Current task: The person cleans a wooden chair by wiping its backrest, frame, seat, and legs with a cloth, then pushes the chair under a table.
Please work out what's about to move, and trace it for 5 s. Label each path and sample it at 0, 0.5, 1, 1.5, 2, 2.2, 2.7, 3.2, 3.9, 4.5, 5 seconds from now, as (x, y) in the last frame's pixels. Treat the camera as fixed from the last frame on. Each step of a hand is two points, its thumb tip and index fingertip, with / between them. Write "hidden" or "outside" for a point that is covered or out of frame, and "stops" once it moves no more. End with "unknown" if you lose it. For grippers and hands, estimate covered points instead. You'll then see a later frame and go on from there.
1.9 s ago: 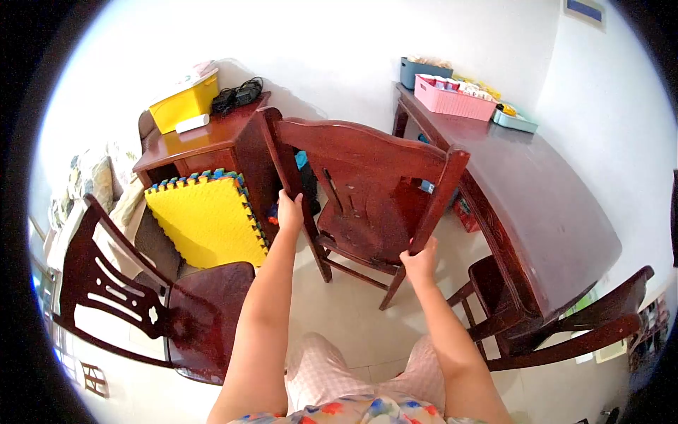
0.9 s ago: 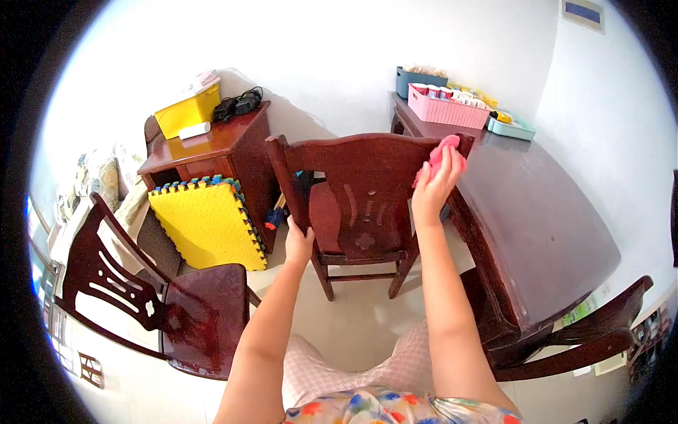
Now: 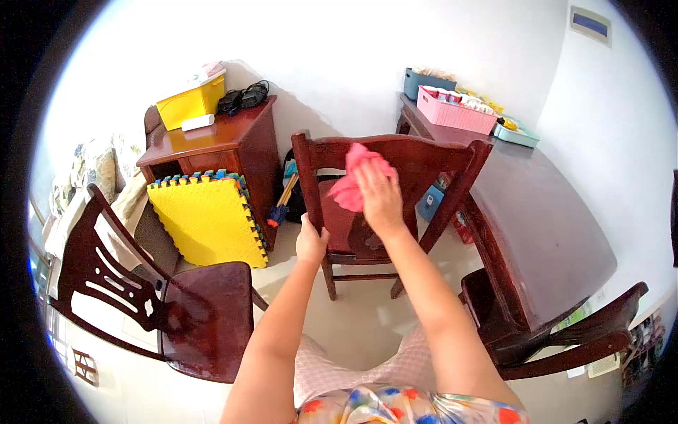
dark wooden chair: (360, 228) (368, 223) (346, 232) (372, 215) (373, 218) (374, 222) (369, 214) (370, 220) stops
pink cloth: (358, 175) (415, 171) (348, 160) (357, 242) (390, 240) (416, 191) (387, 230) (387, 248) (394, 256) (391, 263) (336, 259)
right hand: (364, 189)/(359, 167) (412, 174)/(432, 155) (343, 186)/(336, 164) (359, 252)/(351, 239) (393, 246)/(388, 241) (423, 197)/(419, 189) (386, 230)/(384, 225) (395, 251)/(395, 243) (402, 261)/(400, 247) (388, 266)/(390, 256) (333, 266)/(332, 259)

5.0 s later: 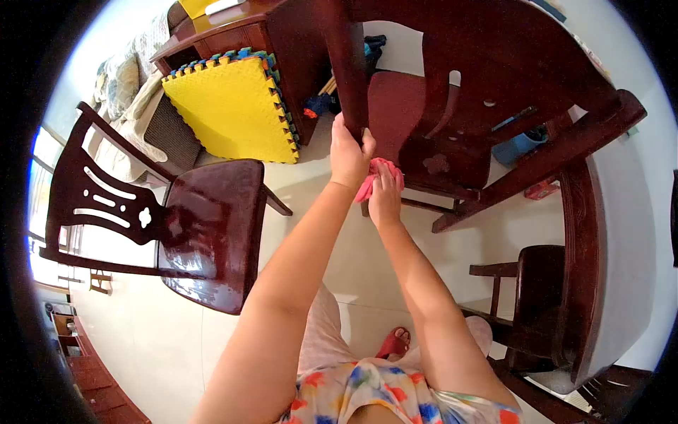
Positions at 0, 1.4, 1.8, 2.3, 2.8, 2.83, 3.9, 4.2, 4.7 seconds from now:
dark wooden chair: (436, 138) (436, 142) (437, 143) (437, 144) (434, 142) (432, 137) (409, 109) stops
pink cloth: (379, 175) (437, 194) (405, 186) (462, 220) (472, 210) (473, 208) (425, 185) (374, 193) (479, 175)
left hand: (368, 133)/(348, 112) (367, 182)/(358, 167) (368, 184)/(359, 166) (370, 183)/(364, 167) (361, 205)/(351, 187) (360, 205)/(349, 188) (343, 152)/(330, 137) (339, 153)/(328, 137) (341, 152)/(333, 144)
right hand: (373, 183)/(374, 173) (444, 199)/(444, 191) (414, 191)/(412, 187) (471, 210)/(490, 203) (483, 203)/(500, 198) (484, 200)/(501, 195) (413, 192)/(414, 185) (356, 205)/(356, 196) (484, 180)/(485, 173)

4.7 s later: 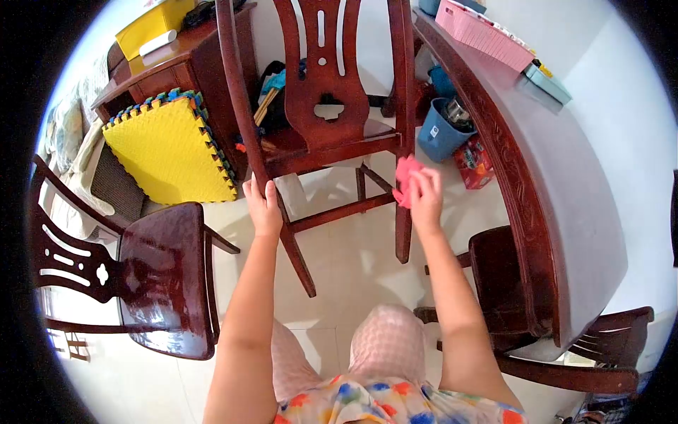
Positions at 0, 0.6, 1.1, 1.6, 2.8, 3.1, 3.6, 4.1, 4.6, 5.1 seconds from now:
dark wooden chair: (331, 129) (329, 129) (331, 135) (326, 128) (322, 121) (320, 122) (320, 125) (321, 120) (325, 125) (335, 146)
pink cloth: (407, 177) (403, 178) (404, 220) (394, 207) (275, 183) (270, 183) (309, 273) (289, 223) (336, 276) (418, 165)
left hand: (268, 181)/(261, 174) (269, 179)/(257, 167) (271, 184)/(260, 175) (269, 173)/(256, 163) (265, 166)/(260, 159) (246, 168)/(260, 161) (281, 186)/(255, 158) (277, 184)/(252, 157) (278, 193)/(254, 165) (291, 226)/(262, 195)
right hand: (413, 181)/(413, 173) (403, 182)/(402, 177) (402, 226)/(401, 219) (394, 223)/(385, 213) (279, 187)/(279, 173) (269, 195)/(266, 186) (305, 288)/(300, 281) (291, 240)/(287, 228) (340, 267)/(338, 262) (429, 120)/(447, 113)

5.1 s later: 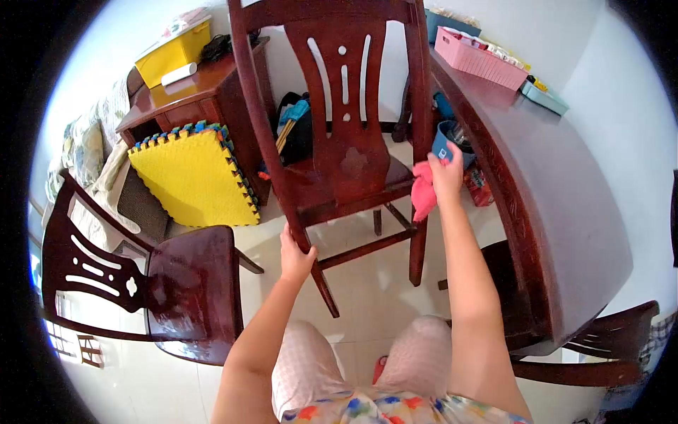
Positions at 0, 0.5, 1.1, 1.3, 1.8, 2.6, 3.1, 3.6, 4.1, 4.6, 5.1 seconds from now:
dark wooden chair: (352, 178) (354, 199) (360, 203) (364, 194) (361, 172) (348, 160) (378, 128) (369, 111) (364, 112) (368, 117) (368, 117)
pink cloth: (423, 191) (458, 144) (540, 104) (560, 144) (571, 168) (372, 173) (369, 84) (340, 56) (326, 60) (344, 47) (132, 193)
left hand: (315, 246)/(290, 220) (257, 64)/(201, 74) (252, 75)/(244, 147) (274, 34)/(245, 92) (407, 62)/(317, 70) (342, 37)/(282, 44) (349, 10)/(322, 14) (352, 9)/(343, 12) (336, 20)/(315, 17) (290, 11)/(287, 16) (63, 228)/(74, 258)
right hand: (430, 152)/(445, 143) (456, 107)/(476, 83) (524, 56)/(526, 74) (553, 97)/(551, 107) (542, 84)/(531, 124) (393, 127)/(364, 131) (392, 66)/(368, 63) (360, 49)/(343, 48) (340, 51)/(317, 53) (345, 38)/(335, 38) (137, 143)/(134, 160)

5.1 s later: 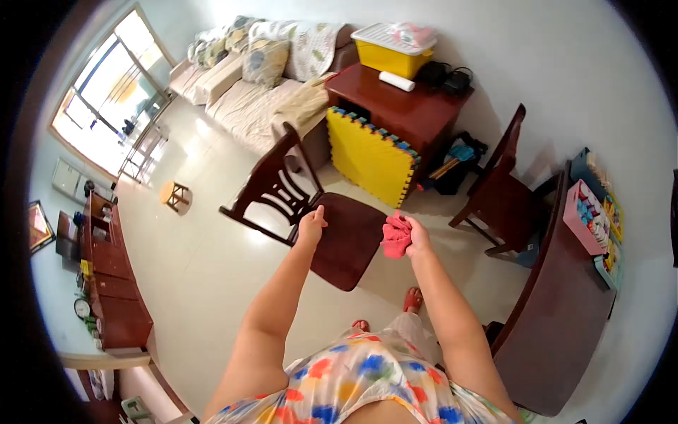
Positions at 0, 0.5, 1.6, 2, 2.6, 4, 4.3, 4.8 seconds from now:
dark wooden chair: (328, 231) (290, 229) (334, 247) (388, 282) (466, 274) (449, 279) stops
pink cloth: (395, 235) (317, 234) (367, 271) (386, 285) hidden (389, 400) (384, 423) outside
left hand: (321, 205)/(323, 224) (245, 222)/(236, 211) (302, 243)/(309, 215) (386, 286)/(396, 253) (446, 274)/(453, 252) (388, 406)/(395, 390) outside/(393, 415) outside
right hand: (405, 215)/(398, 216) (316, 210)/(317, 210) (298, 205)/(324, 189) (393, 248)/(408, 234) (452, 241)/(477, 229) (445, 420)/(460, 402) outside outside

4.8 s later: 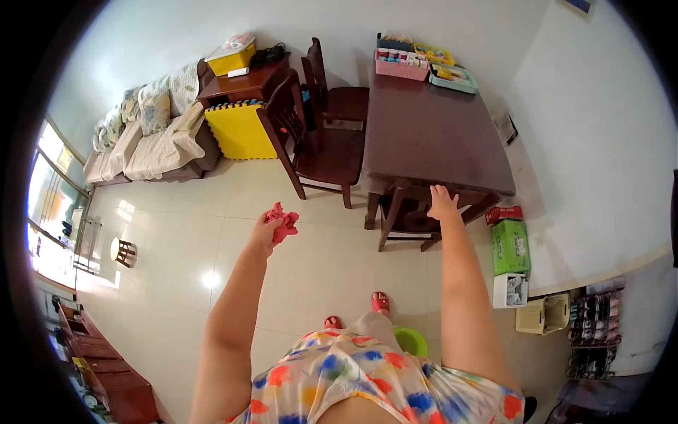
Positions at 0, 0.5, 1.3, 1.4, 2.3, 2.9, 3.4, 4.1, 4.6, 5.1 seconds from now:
dark wooden chair: (422, 212) (422, 212) (427, 209) (427, 209) (415, 211) (387, 231) (323, 234) stops
pink cloth: (282, 223) (316, 236) (407, 235) (404, 235) (398, 240) (363, 251) (302, 270) (364, 237) (372, 235) (372, 249)
left hand: (282, 218)/(282, 209) (313, 224)/(316, 223) (397, 225)/(404, 226) (397, 227)/(404, 227) (390, 235)/(389, 227) (363, 252)/(352, 237) (294, 260)/(298, 259) (333, 275)/(326, 272) (329, 274)/(320, 276) (281, 266)/(270, 273)
right hand: (430, 213)/(433, 186) (439, 206)/(434, 184) (463, 200)/(461, 192) (463, 201)/(461, 193) (417, 210)/(411, 204) (352, 210)/(356, 198) (301, 246)/(296, 241) (365, 234)/(360, 227) (374, 233)/(370, 227) (375, 249)/(373, 241)

